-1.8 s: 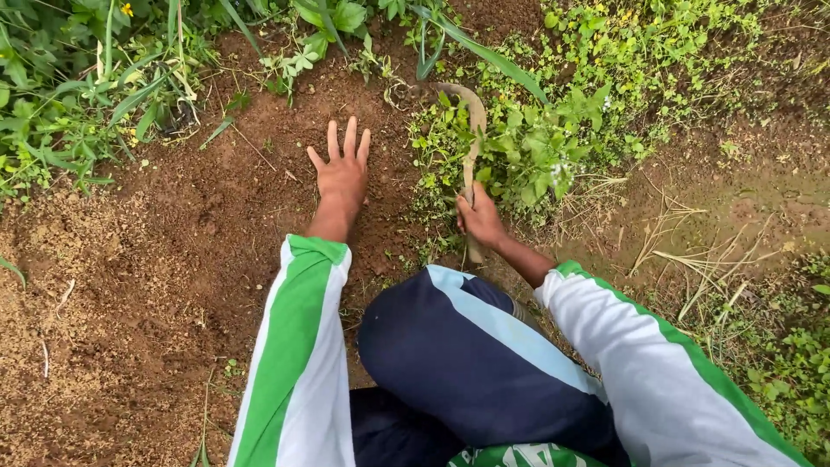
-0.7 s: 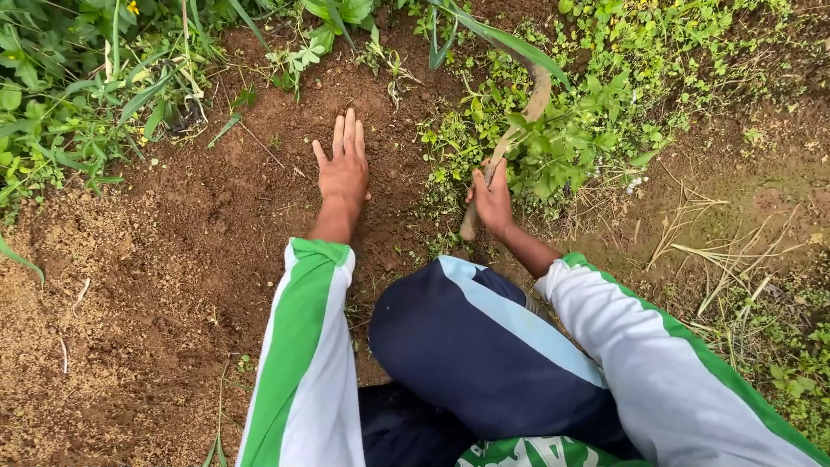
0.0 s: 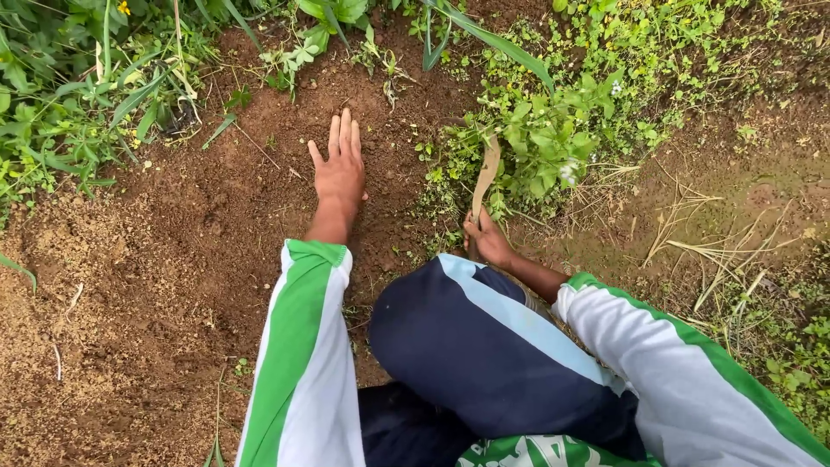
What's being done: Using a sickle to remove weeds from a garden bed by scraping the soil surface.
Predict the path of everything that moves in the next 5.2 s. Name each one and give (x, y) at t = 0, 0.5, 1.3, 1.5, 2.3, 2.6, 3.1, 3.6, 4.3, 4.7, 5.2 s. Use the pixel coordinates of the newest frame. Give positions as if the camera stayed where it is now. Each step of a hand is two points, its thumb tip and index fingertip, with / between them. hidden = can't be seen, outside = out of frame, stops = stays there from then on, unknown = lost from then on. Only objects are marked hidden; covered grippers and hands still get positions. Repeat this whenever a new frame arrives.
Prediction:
curved sickle with wooden handle: (482, 185) (487, 188) (486, 163) (475, 185) (495, 145) (475, 184) (476, 195) (489, 199) (510, 177) (488, 203) (438, 129)
right hand: (464, 216)/(464, 218) (469, 218)/(471, 212) (468, 197)/(468, 196) (462, 218)/(461, 217) (469, 187)/(468, 178) (469, 223)/(469, 215) (473, 231)/(472, 230) (480, 230)/(485, 231) (497, 207)/(495, 206) (479, 232)/(482, 232) (436, 161)/(438, 162)

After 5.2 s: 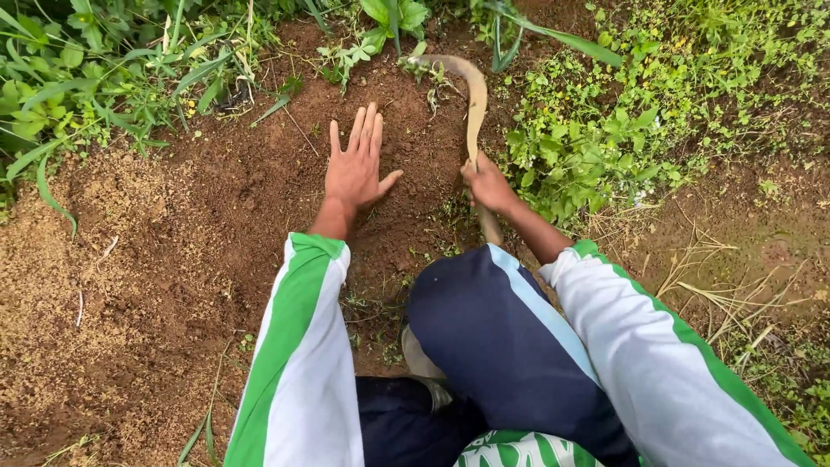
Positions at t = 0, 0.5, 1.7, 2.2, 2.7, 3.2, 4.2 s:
curved sickle with wooden handle: (472, 137) (515, 140) (508, 154) (510, 161) (493, 170) (495, 169) (490, 161)
left hand: (401, 174)/(379, 117) (370, 148)/(355, 115) (432, 148)/(434, 110) (408, 159)/(417, 109) (380, 153)/(372, 88) (379, 153)/(371, 87) (384, 144)/(374, 85)
right hand: (466, 167)/(467, 169) (501, 186)/(506, 173) (483, 191)/(483, 190) (483, 192)/(482, 194) (468, 201)/(467, 205) stops

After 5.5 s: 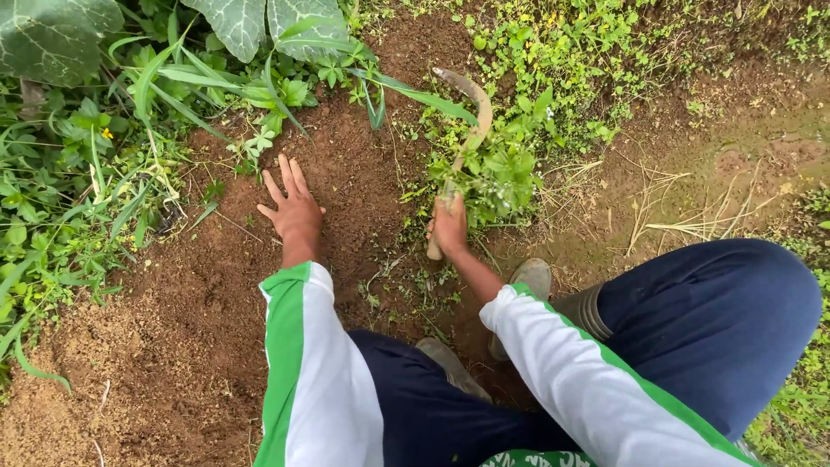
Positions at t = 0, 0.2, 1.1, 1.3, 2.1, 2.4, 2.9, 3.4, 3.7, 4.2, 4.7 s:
curved sickle with wooden handle: (462, 156) (499, 139) (471, 155) (464, 145) (457, 175) (442, 190) (431, 181) (465, 168) (448, 199) (448, 199) (442, 215)
right hand: (440, 194)/(436, 201) (464, 164)/(471, 162) (443, 195)/(446, 189) (442, 186)/(446, 178) (437, 217)/(438, 213) (424, 230)/(426, 226) (425, 223)/(428, 218) (436, 210)/(442, 197) (433, 231)/(435, 229) (433, 237)/(432, 237) (426, 248)/(427, 237)

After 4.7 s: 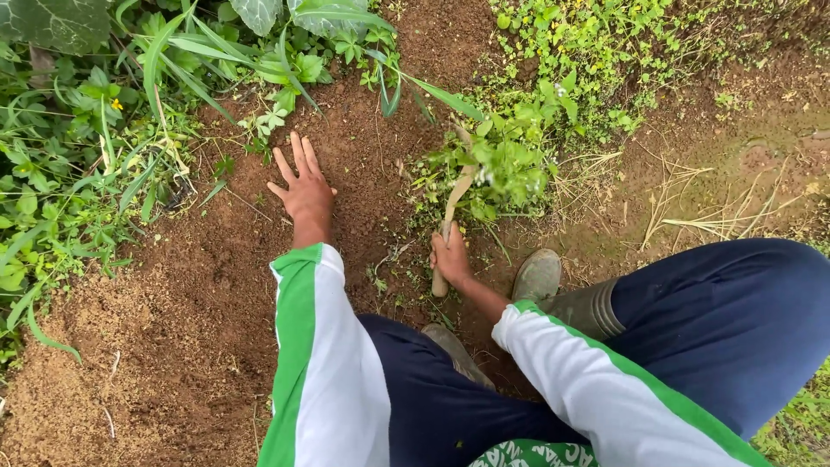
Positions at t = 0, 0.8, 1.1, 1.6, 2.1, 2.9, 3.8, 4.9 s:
curved sickle with wooden handle: (454, 197) (471, 166) (465, 197) (507, 144) (505, 141) (502, 134) (474, 182) (462, 160)
left hand: (333, 187)/(303, 138) (333, 187)/(303, 137) (333, 187)/(303, 137) (333, 186)/(303, 137) (330, 187)/(304, 137) (294, 190)/(306, 133) stops
right hand: (436, 230)/(437, 219) (452, 201)/(448, 206) (449, 229)/(446, 237) (494, 163)/(490, 185) (495, 170)/(491, 176) (496, 167)/(507, 153) (487, 188)/(491, 192) (472, 179)/(475, 182)

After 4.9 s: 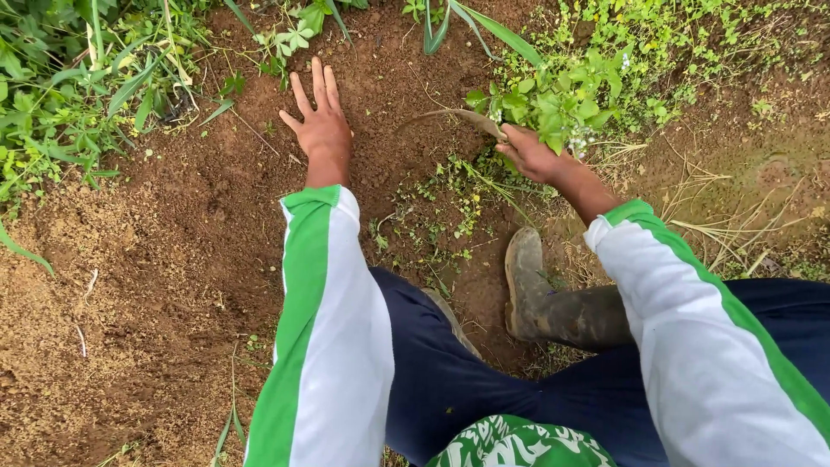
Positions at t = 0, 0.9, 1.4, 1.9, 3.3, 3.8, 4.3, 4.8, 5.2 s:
curved sickle with wooden handle: (490, 127) (483, 131) (625, 80) hidden outside outside outside outside outside
left hand: (312, 128)/(328, 66) (316, 130)/(329, 69) (373, 117)/(347, 61) (626, 85)/(611, 53) outside outside outside outside outside
right hand: (498, 149)/(500, 153) (503, 145)/(515, 150) (653, 87)/(662, 100) outside outside outside outside outside outside

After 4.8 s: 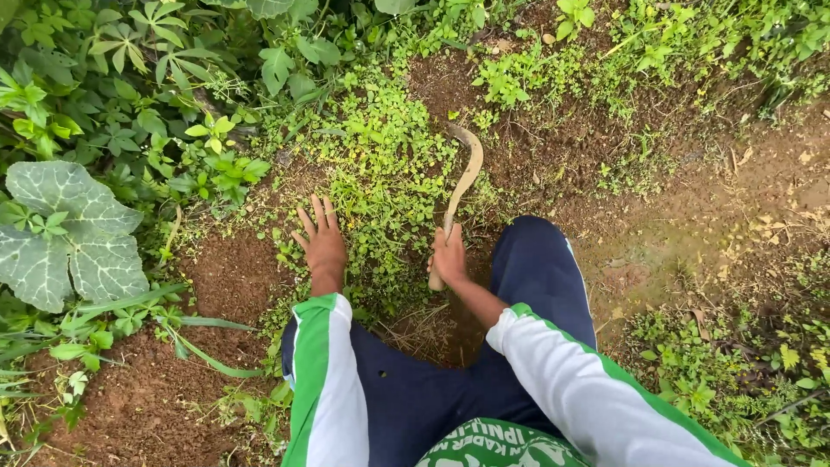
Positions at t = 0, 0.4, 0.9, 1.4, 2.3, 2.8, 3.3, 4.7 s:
curved sickle with wooden handle: (455, 198) (454, 191) (449, 204) (447, 198) (440, 181) (441, 191) (444, 209) (435, 177)
right hand: (440, 230)/(439, 231) (436, 222)/(438, 224) (430, 234)/(431, 236) (431, 234)/(434, 233) (430, 220)/(432, 219) (430, 229)/(431, 227) (427, 240)/(429, 238) (422, 214)/(425, 210)

